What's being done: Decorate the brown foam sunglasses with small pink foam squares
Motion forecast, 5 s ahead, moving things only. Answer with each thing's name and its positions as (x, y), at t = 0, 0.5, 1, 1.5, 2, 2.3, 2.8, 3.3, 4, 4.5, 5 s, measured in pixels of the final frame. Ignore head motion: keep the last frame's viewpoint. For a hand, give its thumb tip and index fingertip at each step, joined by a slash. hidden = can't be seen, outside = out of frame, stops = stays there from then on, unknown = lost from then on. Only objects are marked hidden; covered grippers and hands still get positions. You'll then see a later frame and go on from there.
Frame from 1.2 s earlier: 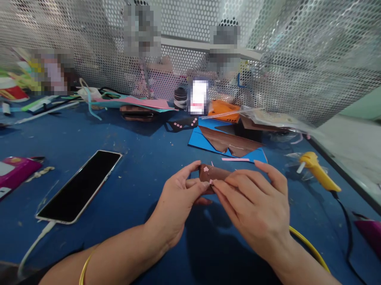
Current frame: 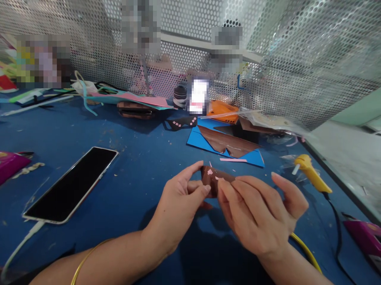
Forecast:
brown foam sunglasses: (227, 177) (227, 178) (227, 179) (227, 178) (222, 179) (225, 173) (223, 173) (223, 172) (228, 169) (229, 181) (228, 184)
yellow hot glue gun: (311, 173) (311, 173) (311, 173) (311, 173) (311, 173) (311, 173) (311, 173) (311, 173) (311, 173) (307, 165) (309, 166)
small pink foam square: (217, 179) (214, 179) (214, 179) (213, 179) (212, 177) (212, 175) (212, 175) (212, 174) (205, 165) (206, 171) (206, 173)
left hand: (215, 184)/(202, 162) (217, 187)/(204, 162) (216, 187)/(203, 163) (217, 186)/(204, 162) (217, 181)/(200, 160) (215, 181)/(201, 158) (216, 181)/(202, 158) (215, 180)/(202, 158) (209, 171)/(197, 151) (210, 170)/(202, 160) (208, 172)/(201, 159)
right hand: (222, 189)/(219, 189) (219, 189)/(216, 186) (219, 189)/(216, 186) (217, 188)/(216, 186) (228, 185)/(223, 174) (220, 195)/(213, 177) (221, 196)/(213, 177) (221, 198)/(212, 177) (301, 156)/(318, 155) (299, 173)/(304, 174) (307, 172)/(305, 169)

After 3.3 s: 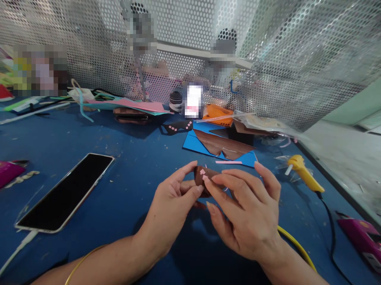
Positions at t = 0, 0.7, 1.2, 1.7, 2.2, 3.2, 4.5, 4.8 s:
brown foam sunglasses: (217, 175) (222, 172) (222, 184) (222, 187) (221, 186) (228, 188) (225, 169) (225, 169)
yellow hot glue gun: (304, 173) (304, 173) (307, 167) (310, 169) outside (257, 179) (249, 234) (248, 234)
small pink foam square: (205, 177) (200, 168) (200, 175) (200, 177) (201, 175) (212, 181) (205, 168) (205, 168)
left hand: (208, 183)/(197, 161) (203, 175)/(192, 155) (204, 174)/(196, 164) (202, 176)/(196, 162) (199, 180)/(192, 162) (211, 184)/(211, 190) (205, 176)/(206, 175) (203, 176)/(207, 175)
right hand: (214, 201)/(206, 181) (293, 157)/(309, 155) (293, 173)/(298, 174) (300, 172)/(299, 169) (320, 164)/(319, 159) (233, 184)/(234, 179) (229, 227)/(234, 220) (234, 224)/(233, 219)

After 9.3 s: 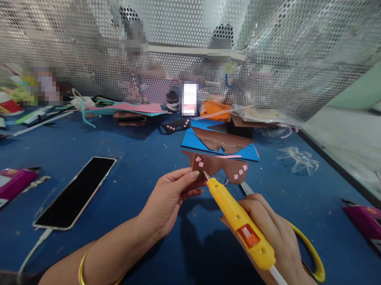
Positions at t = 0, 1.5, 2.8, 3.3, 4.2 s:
brown foam sunglasses: (220, 163) (219, 162) (214, 160) (214, 160) (212, 157)
yellow hot glue gun: (240, 221) (241, 224) (317, 137) (306, 154) (310, 166)
small pink foam square: (201, 164) (200, 163) (194, 158) stops
left hand: (201, 171)/(204, 171) (200, 170)/(203, 170) (193, 167)/(195, 163) stops
right hand: (235, 215)/(234, 215) (233, 217)/(231, 210) (300, 143)/(302, 147) (294, 155)/(308, 164) (232, 200)/(229, 202)

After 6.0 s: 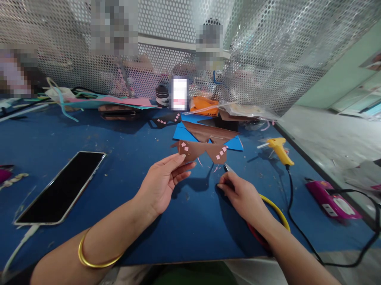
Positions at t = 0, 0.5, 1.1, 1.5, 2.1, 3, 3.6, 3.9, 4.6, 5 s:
brown foam sunglasses: (203, 150) (204, 150) (205, 156) (204, 157) (210, 158) (209, 159) (210, 160) (211, 160) (213, 162) (215, 162)
small pink foam square: (186, 149) (187, 150) (194, 156) (195, 157) (193, 157) (193, 158) (195, 158) (195, 159) (197, 160) (198, 161)
small pink foam square: hidden (228, 191) (211, 178) (198, 168) (196, 168) (196, 168) (196, 169) (196, 170) (200, 170) (199, 169)
left hand: (187, 155)/(188, 154) (187, 156)/(190, 155) (195, 162)/(195, 161) (195, 163)/(198, 163) (192, 164)/(195, 162) (194, 164)/(198, 165) (195, 164)/(199, 166) (195, 164)/(198, 165) (198, 167)/(201, 168) (199, 168)/(202, 169)
right hand: (221, 185)/(222, 187) (228, 187)/(226, 186) (210, 166)/(210, 159) (209, 163)/(206, 162) (206, 171)/(203, 167) (201, 173)/(202, 169) (202, 173)/(202, 169) (203, 174)/(202, 171) (206, 174)/(205, 171) (207, 177)/(203, 172)

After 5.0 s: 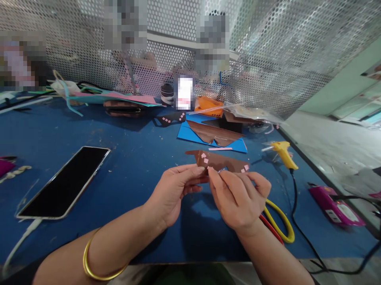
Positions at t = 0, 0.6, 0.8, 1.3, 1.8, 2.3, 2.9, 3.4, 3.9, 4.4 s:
brown foam sunglasses: (223, 162) (224, 163) (224, 163) (223, 163) (223, 163) (223, 163) (224, 163) (215, 147) (216, 145) (213, 147)
small pink foam square: (206, 161) (207, 162) (207, 162) (206, 161) (206, 160) (206, 160) (207, 159) (192, 146) (195, 147) (191, 149)
small pink foam square: (210, 169) (210, 169) (210, 169) (209, 168) (208, 167) (208, 167) (209, 166) (196, 152) (199, 153) (195, 155)
left hand: (207, 167)/(209, 168) (208, 168)/(209, 169) (208, 168)/(209, 168) (206, 167)/(209, 168) (207, 166)/(209, 168) (206, 165)/(208, 166) (206, 165)/(209, 166) (192, 152)/(194, 150) (198, 155)/(195, 153) (201, 155)/(194, 156)
right hand: (214, 177)/(211, 171) (214, 178)/(211, 173) (214, 178)/(210, 172) (215, 174)/(215, 171) (206, 182)/(208, 169) (214, 180)/(214, 168) (211, 183)/(209, 169) (256, 146)/(250, 146) (237, 148)/(239, 140) (235, 150)/(237, 143)

